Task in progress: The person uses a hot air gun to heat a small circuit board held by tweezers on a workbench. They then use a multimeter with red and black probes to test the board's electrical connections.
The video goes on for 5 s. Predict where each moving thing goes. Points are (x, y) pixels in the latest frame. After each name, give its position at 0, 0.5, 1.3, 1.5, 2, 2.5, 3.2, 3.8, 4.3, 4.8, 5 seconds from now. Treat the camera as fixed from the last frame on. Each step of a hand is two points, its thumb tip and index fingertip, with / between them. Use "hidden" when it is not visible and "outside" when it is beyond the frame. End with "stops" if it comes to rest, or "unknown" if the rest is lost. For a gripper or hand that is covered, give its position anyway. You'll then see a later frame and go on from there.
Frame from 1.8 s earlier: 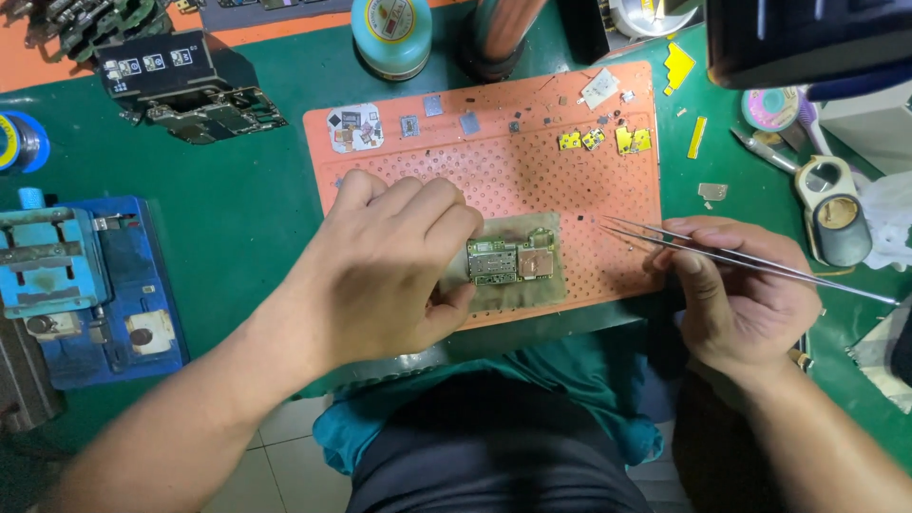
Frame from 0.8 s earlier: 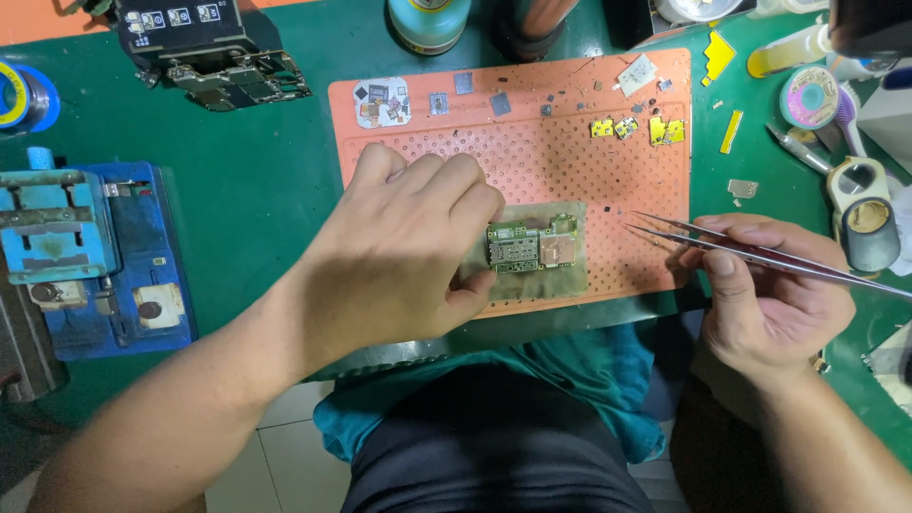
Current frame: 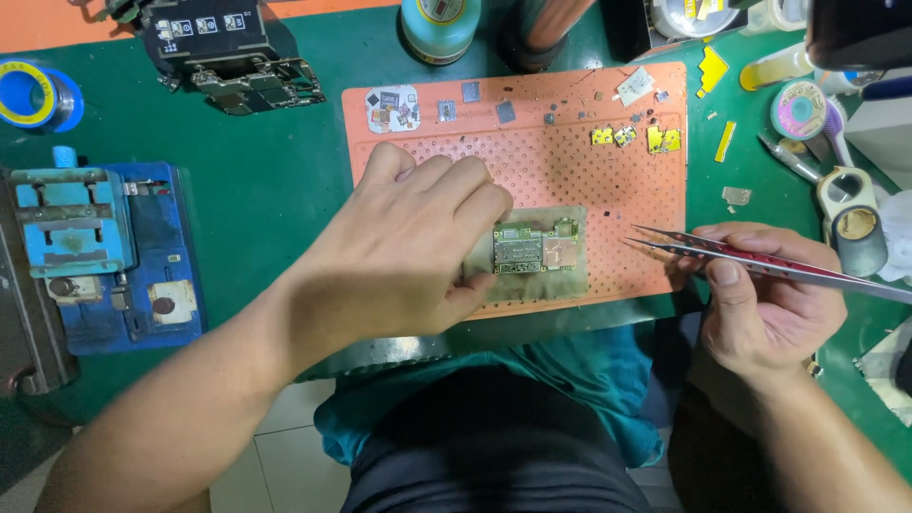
metal tweezers: (772, 264) (798, 305) (768, 253) (764, 232) (783, 234) stops
small clear plastic bottle: hidden hidden hidden hidden hidden hidden (579, 314) (577, 311) (814, 287) (907, 217) outside
left hand: (480, 266)/(477, 232) (487, 225)/(452, 237) (477, 199)/(421, 236) (473, 199)/(424, 231) (471, 202)/(411, 231) (458, 192)/(398, 233) (452, 183)/(400, 218) (452, 181)/(403, 210) (447, 179)/(398, 213) (440, 180)/(386, 221) (445, 182)/(386, 218)
right hand: (725, 260)/(747, 245) (745, 278)/(759, 267) (771, 270)/(770, 242) (782, 265)/(789, 238) (849, 7)/(837, 42) outside (557, 325)/(582, 297) (556, 321)/(580, 299) (780, 285)/(858, 277) outside outside

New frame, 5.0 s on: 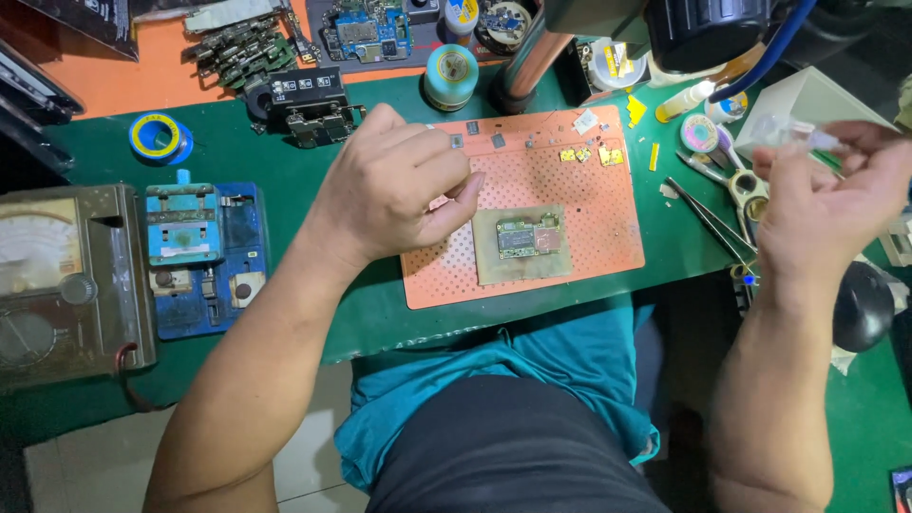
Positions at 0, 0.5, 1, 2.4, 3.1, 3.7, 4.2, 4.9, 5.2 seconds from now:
red multimeter probe: hidden hidden hidden (344, 444) (562, 454) (533, 386) (430, 339) (459, 261) (460, 262)
black multimeter probe: hidden hidden hidden hidden (597, 467) (558, 394) (694, 362) (619, 323) (599, 309)
left hand: (477, 164)/(440, 189) (469, 166)/(436, 193) (477, 171)/(433, 201) (367, 450)/(355, 483) outside (532, 437)/(532, 331) (469, 333)/(458, 317) (498, 247)/(488, 240) (502, 247)/(491, 241)
right hand: (799, 144)/(834, 133) (726, 55)/(727, 86) (668, 331)/(647, 313) (540, 380)/(511, 353) (509, 492)/(453, 369) (534, 414)/(541, 414) (705, 389)/(648, 334) (581, 324)/(580, 281) (562, 298)/(552, 270)

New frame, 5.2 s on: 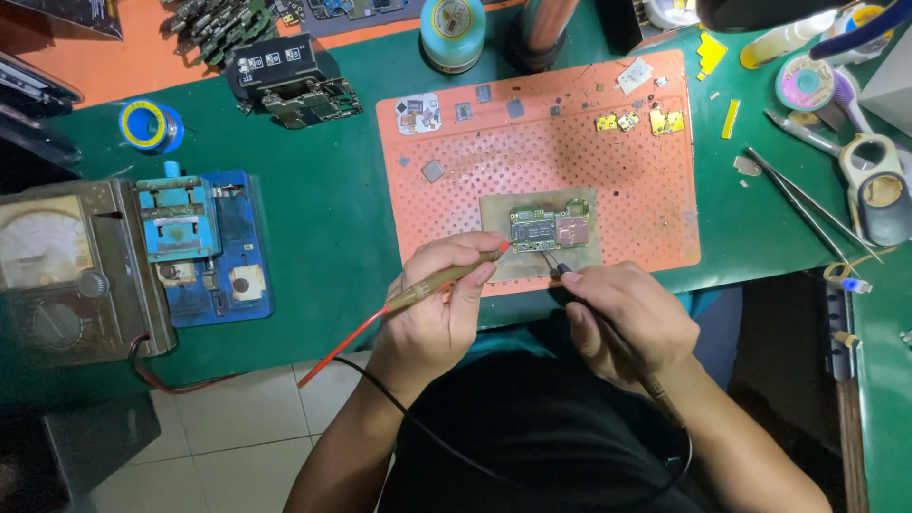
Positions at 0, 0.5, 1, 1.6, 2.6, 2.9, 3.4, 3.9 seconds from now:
black multimeter probe: (613, 336) (604, 325) (598, 320) (600, 335) (612, 329) stops
right hand: (569, 318)/(560, 283) (556, 299)/(558, 276) (559, 308)/(555, 272) (565, 296)/(558, 276) (569, 299)/(565, 274) (577, 295)/(570, 273) (577, 291)/(575, 272) (572, 289)/(569, 277)

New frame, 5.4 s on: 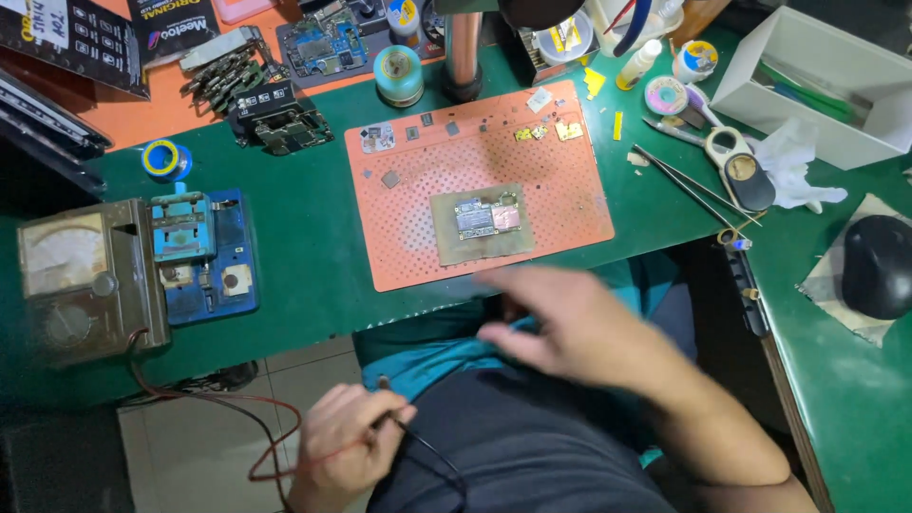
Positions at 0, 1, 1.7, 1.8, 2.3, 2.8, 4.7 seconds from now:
small clear plastic bottle: hidden (723, 30) (488, 230) (485, 228) (481, 225) (513, 226) hidden
left hand: (406, 410)/(404, 411) (374, 415)/(379, 423) (373, 221)/(376, 209) (372, 220)/(375, 208) (368, 217)/(373, 209) (371, 217)/(371, 210) (150, 368)/(133, 369)
right hand: (486, 340)/(474, 284) (744, 32)/(761, 16) (487, 242)/(496, 217) (483, 243)/(492, 215) (481, 237)/(489, 217) (514, 233)/(526, 217) (658, 252)/(658, 216)

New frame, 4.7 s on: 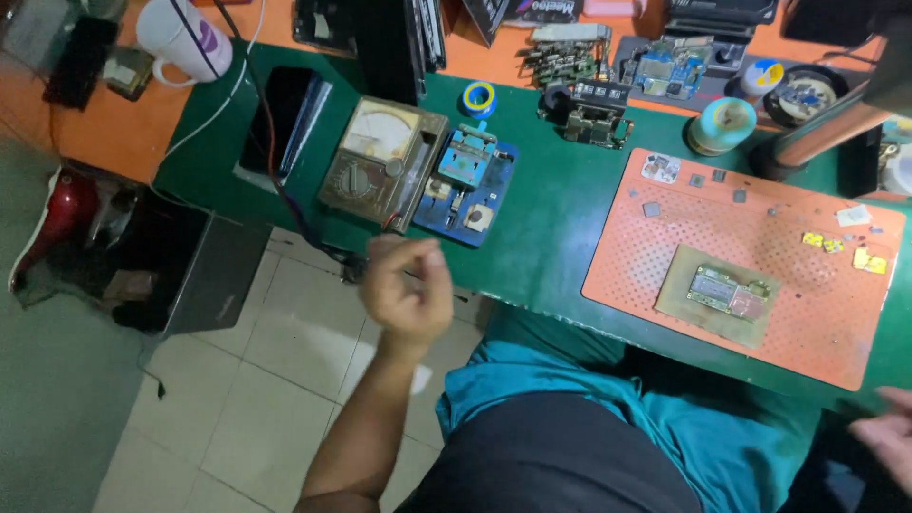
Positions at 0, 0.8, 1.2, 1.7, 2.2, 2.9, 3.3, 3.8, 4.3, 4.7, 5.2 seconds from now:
black multimeter probe: hidden hidden hidden hidden (706, 474) (700, 480) outside (775, 480) (730, 472) (728, 470) (800, 442)
red and black alligator clip leads: (336, 258) (336, 258) (336, 258) (336, 258) (341, 268) (386, 339) (588, 427) (621, 447) (666, 402) (652, 403) (646, 361)
left hand: (433, 250)/(430, 245) (452, 316)/(458, 316) (454, 380)/(462, 382) (458, 410)/(488, 401) (357, 301)/(344, 289) (419, 365)/(427, 362) (599, 398)/(611, 400) (573, 345)/(585, 359) (685, 443)/(692, 383) (694, 432)/(701, 414) (680, 374)/(674, 360)
right hand: (858, 426)/(880, 391) (674, 457)/(671, 429) (593, 437)/(593, 399) (553, 492)/(519, 385) (699, 442)/(689, 452) (683, 470)/(680, 469) (700, 480)/(703, 435) (756, 436)/(752, 411) (700, 426)/(706, 388) (687, 416)/(692, 392) (795, 460)/(759, 383)

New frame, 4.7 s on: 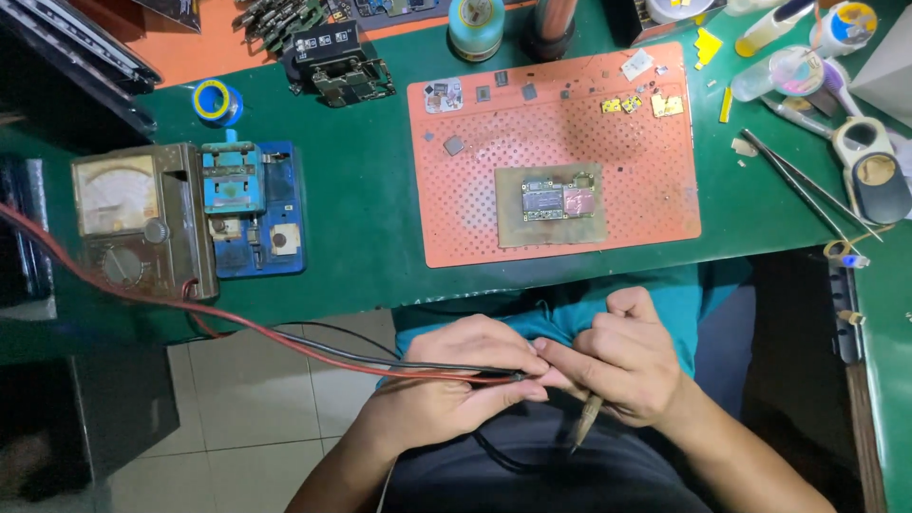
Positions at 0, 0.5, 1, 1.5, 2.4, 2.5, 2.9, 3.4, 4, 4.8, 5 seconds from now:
black multimeter probe: (593, 408) (636, 356) (607, 369) (612, 368) (615, 366) (616, 362) (617, 310) (653, 263) (606, 279) (616, 272) (616, 275)
red and black alligator clip leads: (506, 375) (484, 342) (493, 337) (485, 343) (486, 350) (493, 337) (506, 251) (525, 239) (519, 262) (539, 272) (540, 271)
left hand: (545, 393)/(545, 371) (518, 335)/(500, 329) (520, 327)/(508, 334) (514, 317)/(505, 317) (509, 306)/(499, 326) (509, 294)/(522, 294) (503, 215)/(512, 213) (504, 196)/(508, 194) (521, 213)/(517, 209) (533, 253)/(505, 220) (533, 257)/(504, 221)
right hand: (543, 370)/(540, 342) (630, 385)/(593, 304) (591, 382)/(563, 327) (588, 371)/(562, 321) (593, 368)/(560, 322) (594, 363)/(560, 317) (582, 292)/(581, 265) (598, 235)/(588, 222) (571, 269)/(563, 250) (579, 246)/(577, 231) (578, 250)/(576, 233)

